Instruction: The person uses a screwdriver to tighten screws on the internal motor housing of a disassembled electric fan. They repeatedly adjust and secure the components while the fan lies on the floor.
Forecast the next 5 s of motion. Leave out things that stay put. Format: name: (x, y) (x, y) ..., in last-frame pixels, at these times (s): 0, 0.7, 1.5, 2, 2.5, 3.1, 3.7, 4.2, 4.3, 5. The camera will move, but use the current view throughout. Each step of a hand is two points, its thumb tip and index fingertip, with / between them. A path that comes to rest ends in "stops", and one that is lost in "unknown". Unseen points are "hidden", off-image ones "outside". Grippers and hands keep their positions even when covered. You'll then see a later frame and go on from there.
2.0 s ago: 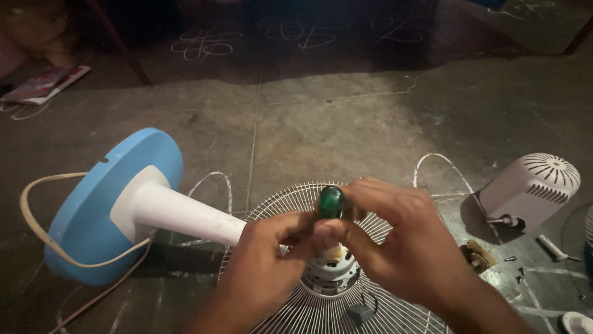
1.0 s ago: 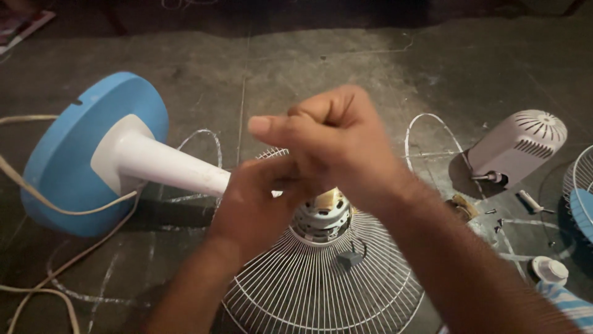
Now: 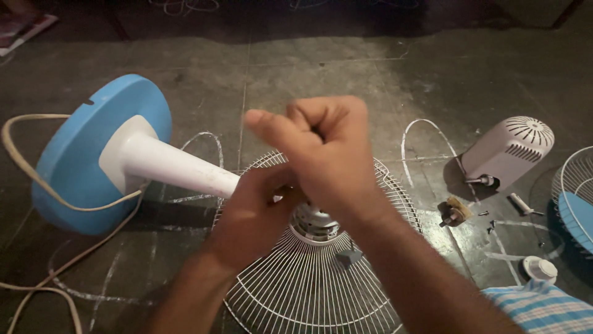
green-handled screwdriver: (318, 136) (317, 144) (315, 146) (319, 150) (324, 151) (329, 150) (330, 152) (331, 149) (330, 148) (327, 155)
left hand: (305, 193)/(317, 185) (300, 187)/(311, 184) (307, 189)/(309, 180) (317, 190)/(326, 172) (318, 189)/(325, 169) (323, 191)/(328, 178) (325, 190)/(329, 176) (326, 188)/(331, 163) (326, 186)/(331, 163) (332, 192)/(327, 168)
right hand: (261, 118)/(310, 158) (258, 127)/(301, 157) (265, 158)/(295, 154) (316, 167)/(324, 138) (317, 176)/(320, 142) (315, 168)/(331, 141) (317, 172)/(331, 135) (315, 170)/(319, 146) (314, 170)/(314, 147) (315, 179)/(323, 143)

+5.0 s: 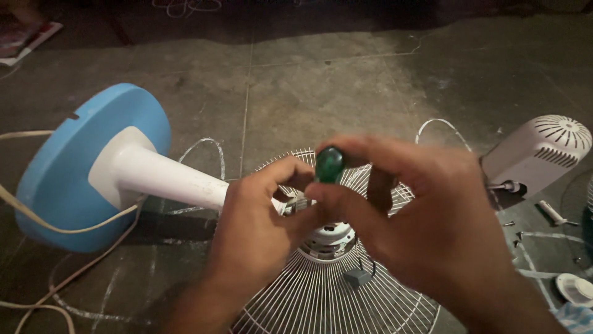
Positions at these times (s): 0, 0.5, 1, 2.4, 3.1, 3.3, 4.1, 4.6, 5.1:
left hand: (336, 207)/(330, 179) (332, 203)/(334, 180) (333, 204)/(336, 180) (331, 201)/(334, 175) (328, 205)/(328, 182) (333, 210)/(329, 186) (328, 212)/(331, 173) (332, 211)/(332, 179) (336, 215)/(334, 194)
right hand: (316, 195)/(324, 153) (322, 196)/(337, 143) (324, 191)/(318, 142) (319, 193)/(321, 127) (321, 194)/(328, 123) (325, 189)/(338, 132) (328, 190)/(334, 119) (330, 186)/(337, 125) (328, 192)/(337, 137)

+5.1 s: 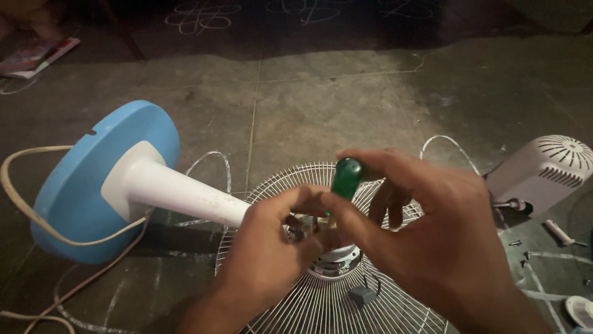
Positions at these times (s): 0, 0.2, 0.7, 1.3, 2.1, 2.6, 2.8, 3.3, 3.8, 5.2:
green-handled screwdriver: (345, 183) (347, 184) (387, 180) (475, 165) (494, 228) (536, 237) (537, 231) (462, 239) (460, 243) (475, 247)
blue and white fan with exposed motor and rear grille: (334, 260) (334, 260) (334, 260) (347, 247) (351, 244) (351, 244) (348, 243) (347, 243) (347, 240) (333, 243)
left hand: (342, 230)/(340, 209) (341, 227)/(339, 215) (315, 254)/(303, 234) (334, 244)/(323, 231) (329, 238)/(316, 227) (322, 231)/(314, 211) (320, 233)/(310, 212) (323, 235)/(314, 214) (325, 229)/(313, 218) (330, 232)/(320, 225)
right hand: (335, 208)/(344, 157) (340, 210)/(343, 148) (397, 181)/(402, 134) (495, 165)/(492, 139) (521, 202)/(507, 201) (574, 227)/(567, 238) (576, 223)/(568, 235) (466, 263)/(480, 263) (455, 262)/(471, 258) (344, 242)/(342, 217)

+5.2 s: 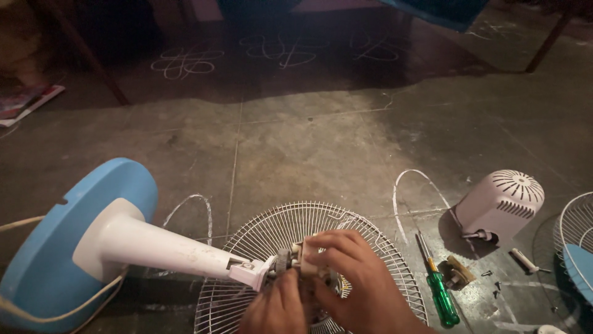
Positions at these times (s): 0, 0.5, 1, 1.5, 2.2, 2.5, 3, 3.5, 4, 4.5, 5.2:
blue and white fan with exposed motor and rear grille: (304, 288) (305, 291) (303, 290) (303, 290) (302, 276) (302, 267) (303, 246) (291, 212) (291, 215) (298, 207) (301, 231)
left hand: (301, 277)/(291, 270) (292, 284)/(289, 272) (228, 266)/(223, 248) (197, 291)/(197, 230) (180, 286)/(199, 247) (179, 303)/(202, 258) (194, 313)/(216, 266) (216, 308)/(220, 261) (208, 297)/(218, 267) (254, 225)/(243, 198) (267, 271)/(238, 230)
right hand: (311, 289)/(307, 265) (312, 289)/(307, 264) (317, 292)/(306, 254) (392, 329)/(386, 285) outside/(374, 259) outside/(361, 236) (394, 271)/(332, 203) (364, 205)/(356, 175) (255, 316)/(304, 246) (252, 314)/(304, 244) outside/(320, 273)

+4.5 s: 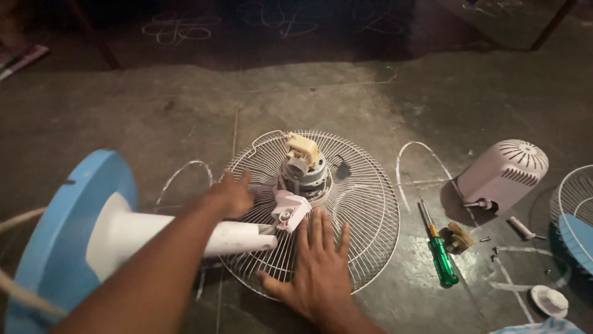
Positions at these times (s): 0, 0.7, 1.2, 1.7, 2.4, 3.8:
green-handled screwdriver: (438, 247) (438, 247) (438, 247) (438, 247) (440, 238) (342, 259)
blue and white fan with exposed motor and rear grille: (304, 174) (308, 197) (305, 199) (313, 197) (323, 197) (314, 197)
left hand: (257, 194)/(245, 167) (271, 237)/(242, 197) (329, 260)/(283, 229) (315, 239)/(279, 224) (331, 229)/(306, 172) (319, 191)/(315, 180)
right hand: (258, 275)/(309, 211) (305, 320)/(325, 239) (342, 295)/(346, 243) (359, 266)/(366, 228) (441, 263)/(451, 242) (346, 268)/(344, 274)

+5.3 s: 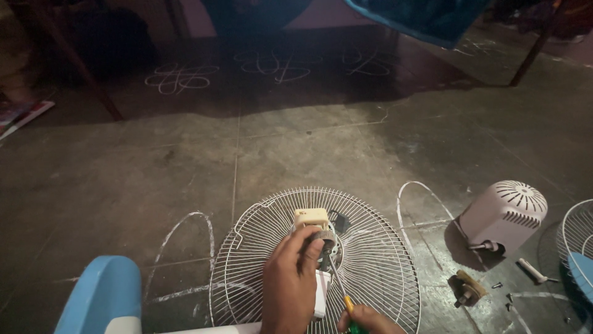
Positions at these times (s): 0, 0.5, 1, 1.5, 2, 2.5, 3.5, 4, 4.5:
green-handled screwdriver: (349, 304) (352, 308) (356, 313) (362, 322) (359, 323) (354, 325) (357, 332) (356, 315) (348, 296)
left hand: (320, 240)/(316, 226) (322, 243)/(316, 227) (319, 242)/(314, 226) (323, 237)/(320, 222) (322, 235)/(318, 227) (324, 236)/(319, 230) (336, 250)/(322, 231) (323, 252)/(324, 228) (310, 261)/(323, 229)

